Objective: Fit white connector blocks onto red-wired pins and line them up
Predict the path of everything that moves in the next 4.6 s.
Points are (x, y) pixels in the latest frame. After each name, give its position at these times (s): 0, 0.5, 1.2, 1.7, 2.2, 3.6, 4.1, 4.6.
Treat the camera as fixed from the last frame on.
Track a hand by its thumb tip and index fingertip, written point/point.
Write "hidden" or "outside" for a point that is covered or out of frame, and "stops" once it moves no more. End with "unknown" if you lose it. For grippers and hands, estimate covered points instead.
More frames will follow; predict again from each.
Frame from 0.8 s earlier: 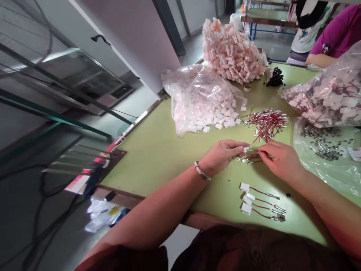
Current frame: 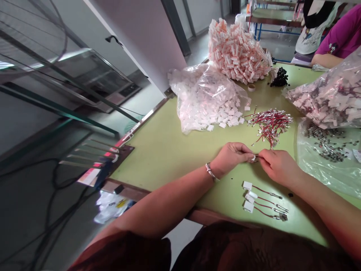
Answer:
white connector block: (253, 157) (255, 154) (250, 163) (247, 184) stops
white connector block: hidden hidden hidden (223, 128) (237, 137) (249, 179) (252, 170) (252, 170)
white connector block: hidden hidden hidden hidden hidden (212, 127) (218, 126) (244, 142)
red wire with metal pins: (258, 157) (259, 154) (259, 163) (264, 189) stops
red wire with metal pins: hidden hidden hidden (256, 156) (263, 147) (259, 181) (267, 180) (267, 180)
left hand: (257, 158)/(253, 156) (259, 155)/(254, 155) (234, 128)/(236, 126) (224, 129)/(226, 126) (238, 136)/(240, 133) (220, 126)/(214, 125) (219, 128)/(223, 125) (246, 143)/(245, 139)
right hand: (261, 158)/(261, 163) (261, 155)/(262, 161) (257, 165)/(259, 171) (262, 159)/(261, 162) (265, 149)/(265, 152) (257, 175)/(260, 181) (258, 153)/(258, 156) (260, 153)/(258, 155)

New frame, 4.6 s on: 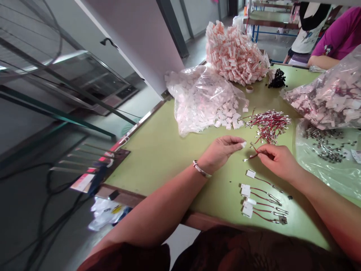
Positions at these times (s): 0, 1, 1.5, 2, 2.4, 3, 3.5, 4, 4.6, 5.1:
white connector block: (243, 145) (247, 154) (254, 159) (246, 183) stops
white connector block: hidden hidden hidden (237, 134) (234, 134) (241, 139) (248, 145) (250, 151) (245, 164) (244, 176)
red wire with metal pins: (257, 151) (258, 155) (259, 158) (261, 187) stops
red wire with metal pins: hidden hidden hidden (257, 156) (262, 144) (261, 147) (259, 150) (259, 152) (254, 166) (259, 180)
left hand: (244, 146)/(244, 142) (250, 160)/(251, 152) (256, 161)/(255, 159) (236, 136)/(239, 133) (228, 136)/(234, 130) (236, 134)/(240, 134) (248, 147)/(250, 142) (252, 152)/(250, 150) (245, 158)/(244, 153) (236, 147)/(236, 142)
right hand: (259, 155)/(257, 157) (262, 157)/(263, 164) (260, 159)/(262, 166) (262, 156)/(260, 157) (265, 146)/(264, 148) (263, 150)/(262, 151) (260, 152)/(263, 158) (264, 154)/(265, 160) (253, 171)/(256, 175) (256, 151)/(255, 154)

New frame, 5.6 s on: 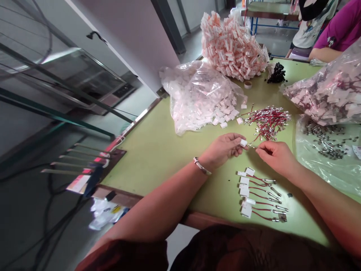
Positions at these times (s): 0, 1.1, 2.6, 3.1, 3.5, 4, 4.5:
white connector block: (243, 142) (252, 166) (247, 177) stops
red wire with metal pins: (256, 148) (265, 172) (264, 178) stops
left hand: (244, 140)/(245, 140) (252, 168)/(253, 166) (272, 138)/(271, 142) (265, 112)/(263, 115) (268, 115)/(265, 117) (276, 129)/(274, 134) (276, 131)/(272, 138)
right hand: (257, 150)/(259, 157) (266, 156)/(268, 162) (280, 140)/(276, 142) (278, 141)/(275, 141) (290, 133)/(287, 136) (317, 141)/(311, 142) (310, 131)/(310, 127)

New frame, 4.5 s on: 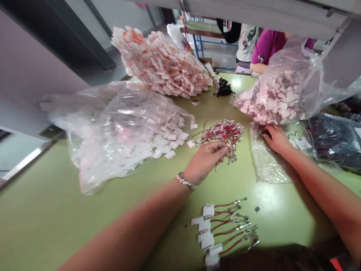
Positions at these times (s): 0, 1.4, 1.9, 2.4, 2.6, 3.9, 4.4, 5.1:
red wire with metal pins: (227, 149) (235, 163) (238, 176) (232, 180) stops
left hand: (229, 148)/(228, 155) (236, 165)/(236, 171) (239, 172)/(240, 179) (239, 163)/(239, 172) (239, 168)/(236, 176) (229, 138)/(229, 141) (231, 145)/(230, 146) (223, 136)/(221, 141)
right hand: (264, 135)/(263, 131) (242, 168)/(240, 172) (262, 146)/(257, 146) (245, 161)/(242, 163) (244, 168)/(241, 171) (261, 143)/(259, 143) (258, 142)/(259, 141) (250, 152)/(246, 154)

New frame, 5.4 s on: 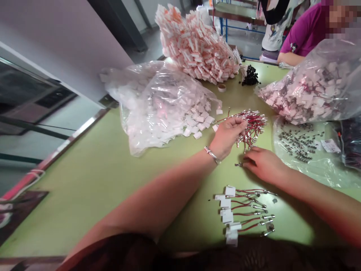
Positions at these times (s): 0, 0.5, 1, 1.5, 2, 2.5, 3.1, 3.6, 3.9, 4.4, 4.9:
red wire with metal pins: (246, 166) (250, 180) stops
red wire with metal pins: hidden (242, 117) (253, 134) (259, 141) (250, 172) hidden hidden hidden hidden hidden hidden
red wire with metal pins: hidden hidden hidden hidden hidden hidden (248, 136) (259, 143) (265, 146) (262, 158) (251, 170)
left hand: (248, 122)/(246, 126) (245, 117)/(243, 122) (256, 135)/(254, 138) (257, 142)/(256, 146) (239, 139)/(240, 142) (250, 141)/(251, 142) (246, 136)/(244, 140) (253, 144)/(258, 144) (261, 147)/(261, 152) (253, 159)/(252, 162) (255, 147)/(250, 152)
right hand: (246, 163)/(245, 162) (253, 151)/(254, 155) (267, 143)/(261, 142) (265, 144)/(261, 146) (262, 168)/(261, 172) (303, 136)/(300, 139) (289, 142)/(286, 146) (277, 148)/(272, 150) (269, 150)/(263, 152) (265, 160)/(263, 164) (261, 141)/(264, 147)

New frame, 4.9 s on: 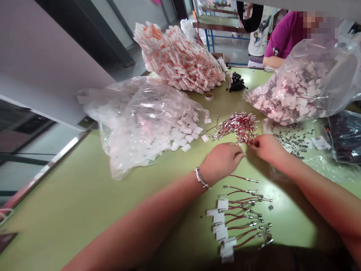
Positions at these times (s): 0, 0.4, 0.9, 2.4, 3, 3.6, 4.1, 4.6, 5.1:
red wire with metal pins: (249, 146) (256, 157) (236, 141) (252, 162) (243, 167) stops
red wire with metal pins: hidden hidden hidden hidden hidden hidden (242, 147) (247, 165) (249, 153)
left hand: (245, 154)/(241, 159) (250, 159)/(254, 161) (236, 140)/(239, 141) (244, 166)/(243, 169) (247, 153)/(242, 163) (233, 131)/(236, 137) (241, 146)/(240, 154) (249, 168)/(244, 176) (247, 157)/(243, 166)
right hand: (251, 146)/(255, 152) (257, 155)/(259, 165) (275, 138)/(274, 138) (252, 164)/(258, 171) (250, 137)/(250, 139) (273, 133)/(268, 134) (273, 139)/(273, 139) (266, 148)/(265, 149) (257, 159)/(253, 163)

